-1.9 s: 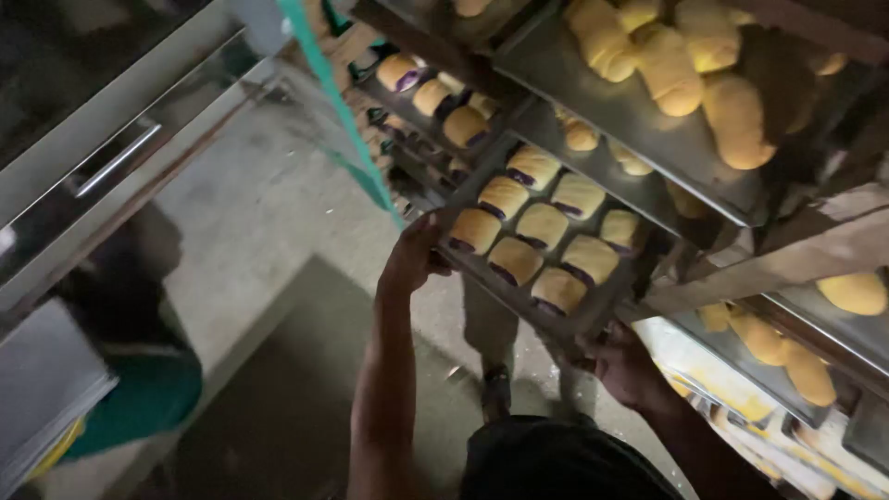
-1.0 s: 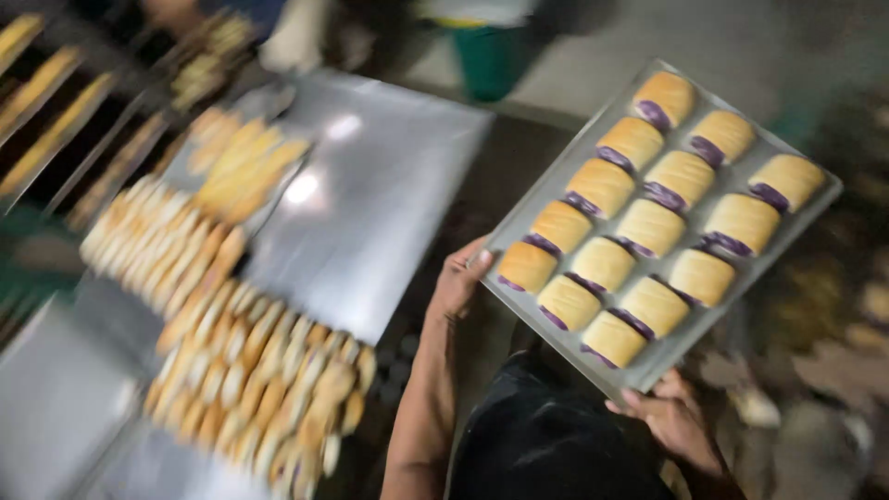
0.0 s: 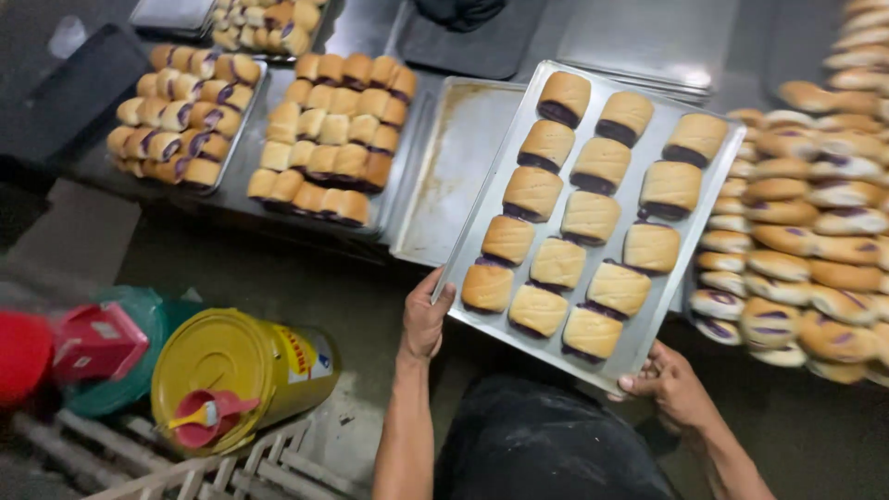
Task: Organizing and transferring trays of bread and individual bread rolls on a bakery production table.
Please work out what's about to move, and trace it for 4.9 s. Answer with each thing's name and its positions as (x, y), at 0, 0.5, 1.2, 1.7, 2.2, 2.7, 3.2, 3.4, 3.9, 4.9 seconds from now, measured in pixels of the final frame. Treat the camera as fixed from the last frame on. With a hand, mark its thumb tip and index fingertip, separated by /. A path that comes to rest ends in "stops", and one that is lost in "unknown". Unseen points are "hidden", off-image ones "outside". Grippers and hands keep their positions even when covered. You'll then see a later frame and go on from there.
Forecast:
metal baking tray: (589, 222) (503, 180) (501, 172) stops
purple-filled bread roll: (486, 287) (443, 236) (445, 233) (374, 223) (315, 195) (312, 192) (310, 189) (316, 191) (301, 187) (302, 185)
purple-filled bread roll: (592, 333) (521, 252) (509, 243) (531, 247) (547, 263) (480, 233) (317, 183) (331, 187) stops
purple-filled bread roll: (538, 310) (477, 242) (476, 237) (476, 237) (476, 237) (476, 237) (476, 237) (476, 237) (478, 238) (407, 210)
purple-filled bread roll: (651, 247) (552, 183) (545, 178) stops
purple-filled bread roll: (618, 289) (535, 217) (531, 211) (531, 211) (531, 211) (531, 211) (531, 211) (531, 211) (531, 211) (524, 205)
purple-filled bread roll: (696, 139) (567, 107) (560, 102) stops
purple-filled bread roll: (670, 189) (558, 142) (551, 136) stops
purple-filled bread roll: (625, 117) (517, 102) (512, 96) stops
purple-filled bread roll: (564, 97) (474, 97) (470, 91) stops
purple-filled bread roll: (546, 144) (468, 130) stops
purple-filled bread roll: (601, 164) (507, 134) stops
purple-filled bread roll: (532, 193) (460, 163) stops
purple-filled bread roll: (507, 240) (449, 198) (446, 191) stops
left hand: (454, 285)/(455, 263) (402, 238)/(382, 232) (452, 241)/(423, 217) (347, 220)/(357, 204) (302, 198)/(287, 171) (286, 198)/(286, 154) (278, 193)/(275, 154) (281, 196)/(279, 158) (271, 188)/(269, 151) (377, 196)/(392, 181)
right hand: (622, 380)/(615, 341) (577, 281)/(581, 263) (486, 258)/(520, 223) (503, 255)/(537, 246) (516, 270)/(548, 268) (449, 227)/(479, 215) (285, 192)/(309, 163) (305, 192)/(321, 176) (399, 216)/(419, 203) (507, 213)/(548, 209)

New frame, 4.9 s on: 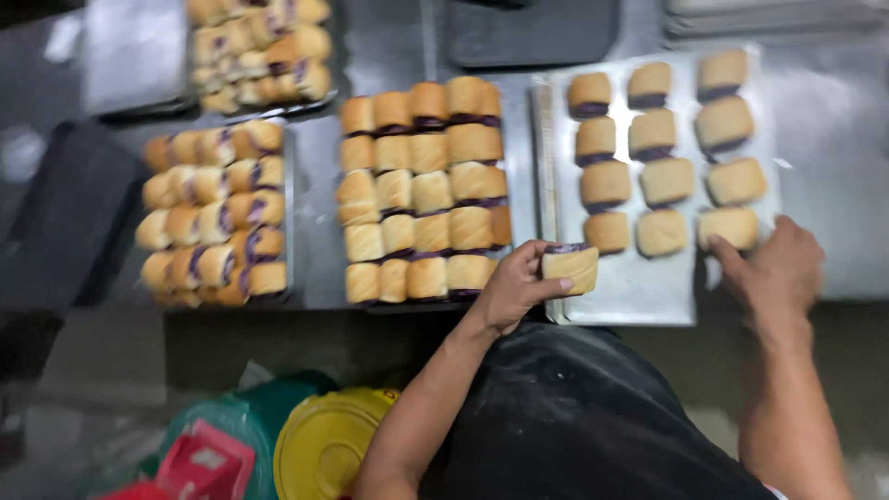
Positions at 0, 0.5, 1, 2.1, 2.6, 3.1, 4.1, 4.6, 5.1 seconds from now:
purple-filled bread roll: (569, 269) (362, 181) (345, 177) (314, 253) (351, 140) (362, 120) (376, 119) (383, 119) (384, 119)
purple-filled bread roll: (735, 181) (735, 181) hidden hidden (528, 105) (397, 115) (406, 112) stops
purple-filled bread roll: (728, 228) hidden hidden (680, 193) stops
left hand: (565, 282)/(563, 251) (358, 194)/(344, 176) (329, 190)/(318, 179) (302, 264)/(287, 245) (329, 148)/(321, 128) (350, 142)/(331, 94) (359, 140)/(337, 101) (361, 141)/(347, 104) (364, 142)/(353, 104)

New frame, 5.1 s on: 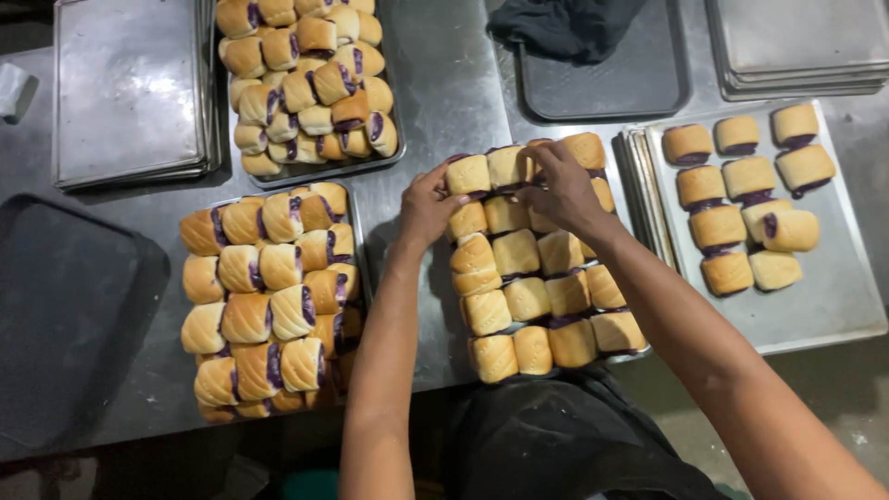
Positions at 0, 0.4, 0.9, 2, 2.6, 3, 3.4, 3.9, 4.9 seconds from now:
purple-filled bread roll: (795, 124) (795, 124) (795, 124) (571, 156) stops
purple-filled bread roll: (736, 133) (736, 133) (736, 133) (736, 133) (736, 133) (736, 133) (733, 132) (620, 166) (476, 221)
left hand: (466, 200)/(451, 162) (487, 206)/(463, 147) (535, 204)/(516, 149) (479, 330)/(450, 310) (461, 337)/(437, 322) (531, 309)/(511, 290) (592, 313)/(569, 290) (518, 317)/(498, 298) (449, 323)/(433, 306)
right hand: (523, 195)/(525, 153) (641, 186)/(655, 156) (795, 190)/(815, 176) (579, 182)/(573, 139) (712, 143)/(729, 119) (800, 148)/(828, 136) (723, 145)/(753, 107) (617, 196)/(624, 146) (499, 238)/(482, 211)

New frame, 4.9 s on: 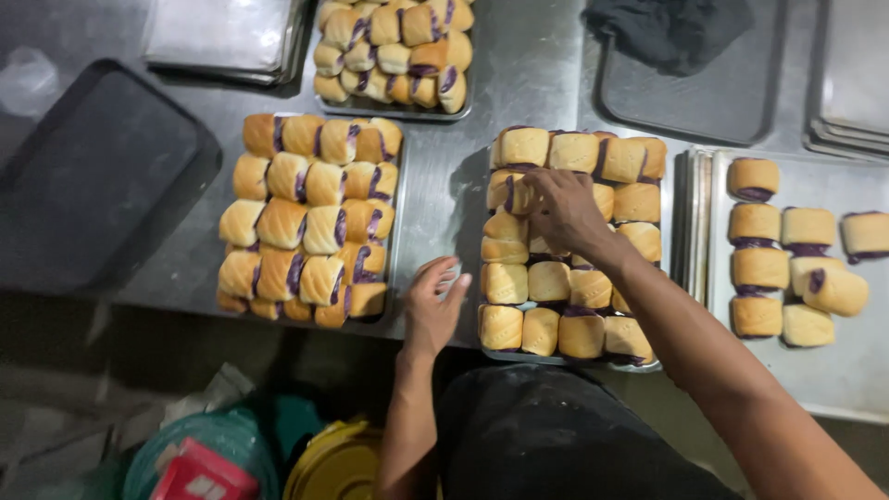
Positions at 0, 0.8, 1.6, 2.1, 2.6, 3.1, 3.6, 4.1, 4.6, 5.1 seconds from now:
purple-filled bread roll: (753, 178) (753, 178) (753, 178) (680, 162) (572, 198) (575, 200) (584, 198) stops
purple-filled bread roll: (754, 224) (754, 224) (754, 224) (754, 224) (754, 224) (754, 224) (754, 224) (742, 217) (736, 198) (659, 201)
left hand: (464, 278)/(453, 259) (470, 304)/(458, 287) (516, 288)/(506, 269) (507, 301)/(493, 283) (485, 274)/(472, 253) (533, 219)/(534, 174) (535, 231)/(529, 181) (540, 277)/(524, 248) (523, 279)/(507, 254) (511, 271)/(497, 248)
right hand: (536, 213)/(527, 182) (537, 215)/(528, 179) (769, 198)/(801, 185) (673, 203)/(712, 149) (586, 228)/(590, 179) (577, 220)/(585, 185) (644, 223)/(659, 189) (735, 233)/(765, 223) (732, 211)/(755, 183) (664, 231)/(685, 177)

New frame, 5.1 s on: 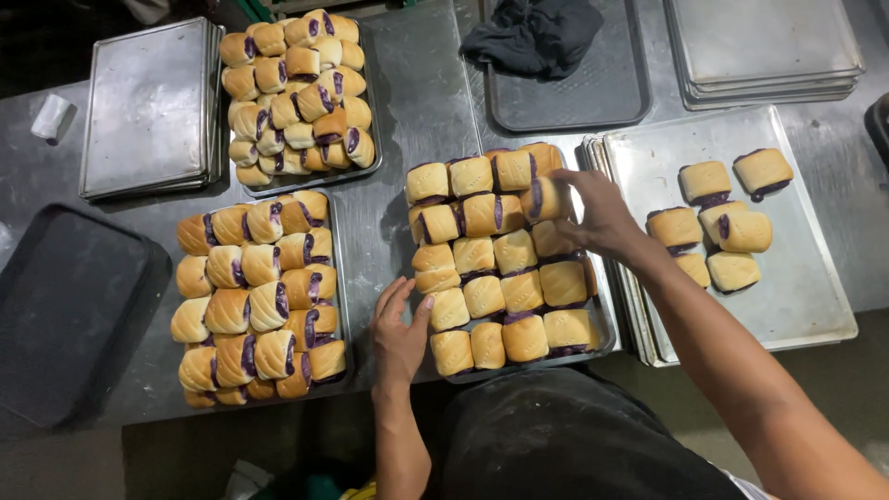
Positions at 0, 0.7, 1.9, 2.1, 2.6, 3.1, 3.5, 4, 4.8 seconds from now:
purple-filled bread roll: (763, 172) (763, 172) (750, 163) (748, 164) (656, 239) (559, 289) (446, 270) stops
purple-filled bread roll: (545, 199) (524, 207) stops
purple-filled bread roll: (704, 182) (704, 182) (704, 182) (704, 182) (720, 177) (680, 182) (618, 188) (498, 255) (483, 261)
left hand: (428, 299)/(412, 281) (417, 309)/(402, 291) (541, 298)/(521, 277) (561, 285)/(544, 262) (670, 235)/(650, 213) (565, 294)/(542, 274) (455, 270)/(426, 253) (440, 298)/(420, 253) (439, 294)/(422, 254)
right hand: (556, 224)/(556, 173) (543, 225)/(535, 190) (740, 167)/(779, 154) (736, 171)/(776, 155) (723, 193)/(718, 171) (676, 204)/(705, 170) (617, 214)/(635, 166) (509, 280)/(493, 235) (490, 273)/(472, 247)

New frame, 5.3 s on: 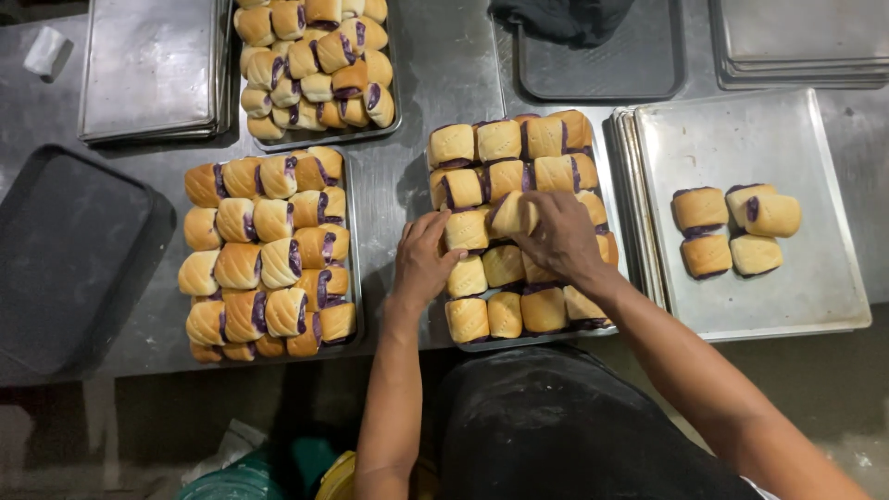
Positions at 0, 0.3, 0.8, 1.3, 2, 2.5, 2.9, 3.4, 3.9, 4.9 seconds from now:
purple-filled bread roll: (774, 214) (774, 214) (774, 214) (774, 214) (774, 214) (774, 214) (774, 214) (773, 208) (742, 207) (535, 272)
purple-filled bread roll: (699, 208) (699, 208) (699, 208) (697, 203) (572, 218) (560, 216) stops
purple-filled bread roll: (706, 254) (706, 254) (706, 254) (701, 255) (661, 229) (630, 208) (620, 206) (641, 229) (510, 285) (459, 281)
left hand: (464, 254)/(447, 210) (465, 256)/(446, 211) (468, 253)/(451, 211) (466, 263)/(445, 234) (522, 250)/(523, 202) (548, 250)/(539, 203) (592, 248)/(597, 206) (668, 236)/(646, 208) (535, 292)/(508, 279) (457, 308)/(438, 264)
right hand: (517, 234)/(526, 200) (504, 236)/(531, 203) (504, 234)/(521, 212) (678, 213)/(720, 203) (588, 246)/(575, 200) (646, 219)/(647, 171) (634, 226)/(625, 189) (739, 209)/(776, 170) (739, 236)/(736, 218) (526, 270)/(521, 257)

